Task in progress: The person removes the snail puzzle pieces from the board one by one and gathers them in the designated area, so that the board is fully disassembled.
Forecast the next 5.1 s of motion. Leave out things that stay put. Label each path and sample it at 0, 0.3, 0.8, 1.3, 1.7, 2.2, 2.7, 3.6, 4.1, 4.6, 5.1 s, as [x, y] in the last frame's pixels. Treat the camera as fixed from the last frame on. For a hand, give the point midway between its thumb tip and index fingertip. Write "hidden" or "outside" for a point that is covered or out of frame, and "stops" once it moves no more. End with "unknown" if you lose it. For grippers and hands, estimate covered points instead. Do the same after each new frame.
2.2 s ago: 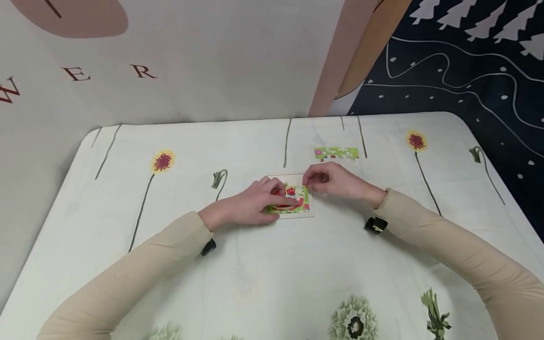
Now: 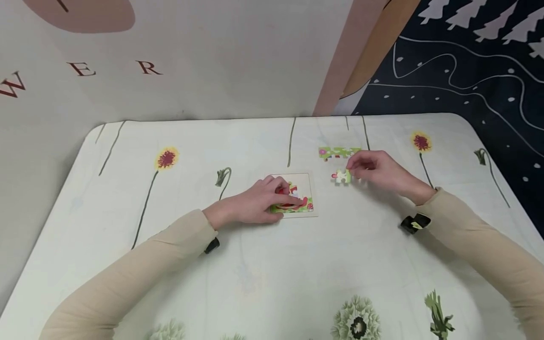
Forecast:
green and white puzzle edge piece with red tab: [342, 177] [350, 174] [358, 171] [358, 167] stops
left hand: [284, 210] [284, 210] [284, 209] [284, 210] [284, 210] [284, 209] [284, 209] [270, 209] [268, 207] [271, 211] [272, 211]
right hand: [342, 170] [351, 167] [358, 163] [358, 160] [357, 160] [357, 161] [358, 165] [344, 174] [329, 180] [307, 186] [297, 187]

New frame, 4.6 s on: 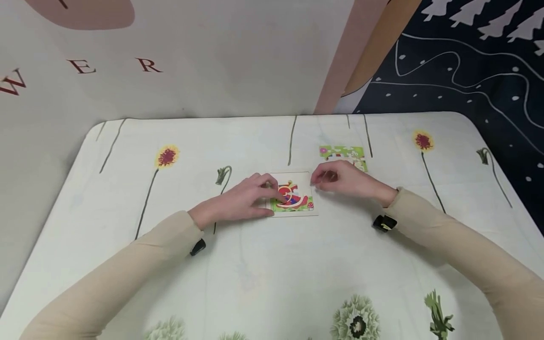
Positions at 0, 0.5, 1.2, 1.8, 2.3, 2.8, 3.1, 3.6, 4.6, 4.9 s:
puzzle center piece with red and yellow shell pattern: [292, 190] [292, 190] [292, 189] [292, 188] [293, 187] [298, 185] [309, 182] [323, 178] [342, 166] [344, 165]
right hand: [308, 185] [297, 186] [287, 185] [287, 182] [287, 180] [296, 177] [306, 173] [322, 169] [340, 156] [343, 157]

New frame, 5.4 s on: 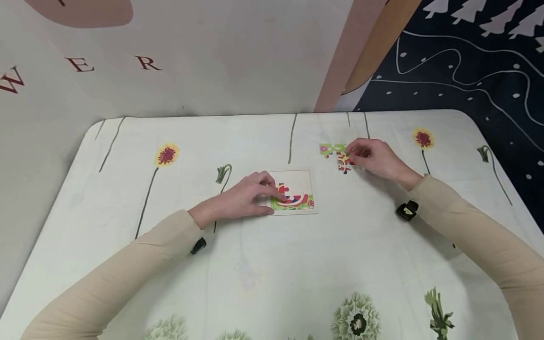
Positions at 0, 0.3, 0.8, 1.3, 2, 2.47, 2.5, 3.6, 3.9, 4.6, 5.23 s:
green puzzle edge piece with red shell patch: [280, 189] [280, 189] [280, 189] [280, 189] [280, 189] [280, 189] [280, 189] [279, 190] [280, 191] [282, 190] [292, 185]
right hand: [341, 156] [341, 156] [341, 156] [337, 163] [308, 175] [292, 183] [291, 184] [278, 187] [278, 187] [280, 184] [290, 180]

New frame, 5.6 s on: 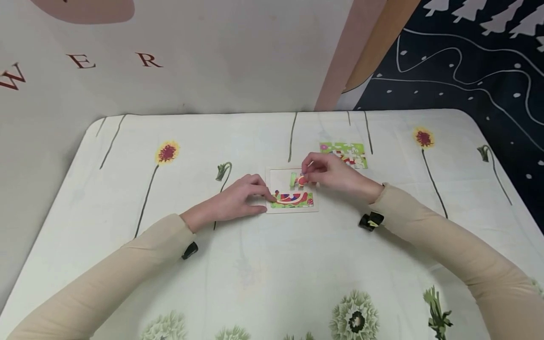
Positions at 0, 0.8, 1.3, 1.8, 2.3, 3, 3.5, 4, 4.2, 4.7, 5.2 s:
green puzzle edge piece with red shell patch: [298, 180] [323, 168] [329, 165] stops
left hand: [262, 208] [262, 208] [262, 207] [262, 207] [262, 208] [263, 208] [270, 211] [276, 209] stops
right hand: [297, 175] [321, 163] [326, 159] [326, 157] [327, 156] [326, 153] [314, 165] [305, 186] [301, 190] stops

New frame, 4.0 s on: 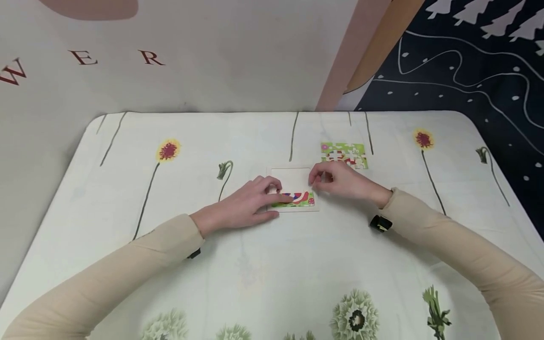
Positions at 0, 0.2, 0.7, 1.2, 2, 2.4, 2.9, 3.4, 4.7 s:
puzzle corner piece with red mushroom: [309, 198] [309, 198] [308, 199] [308, 199] [310, 198] [315, 196] [326, 193] [339, 190] [365, 177]
right hand: [306, 185] [302, 189] [301, 192] [302, 191] [304, 191] [312, 187] [323, 184] [335, 182] [360, 169]

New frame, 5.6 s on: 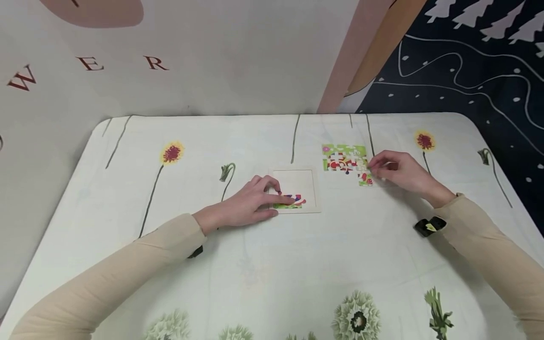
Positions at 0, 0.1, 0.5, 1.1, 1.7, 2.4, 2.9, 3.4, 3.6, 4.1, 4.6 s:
puzzle edge piece with striped shell and grass: [295, 201] [295, 201] [295, 201] [295, 201] [295, 201] [294, 201] [295, 201] [296, 200] [300, 199] [313, 197] [332, 187]
right hand: [364, 168] [364, 168] [353, 172] [331, 181] [303, 191] [295, 199] [295, 197] [295, 193] [299, 193] [311, 191] [329, 182]

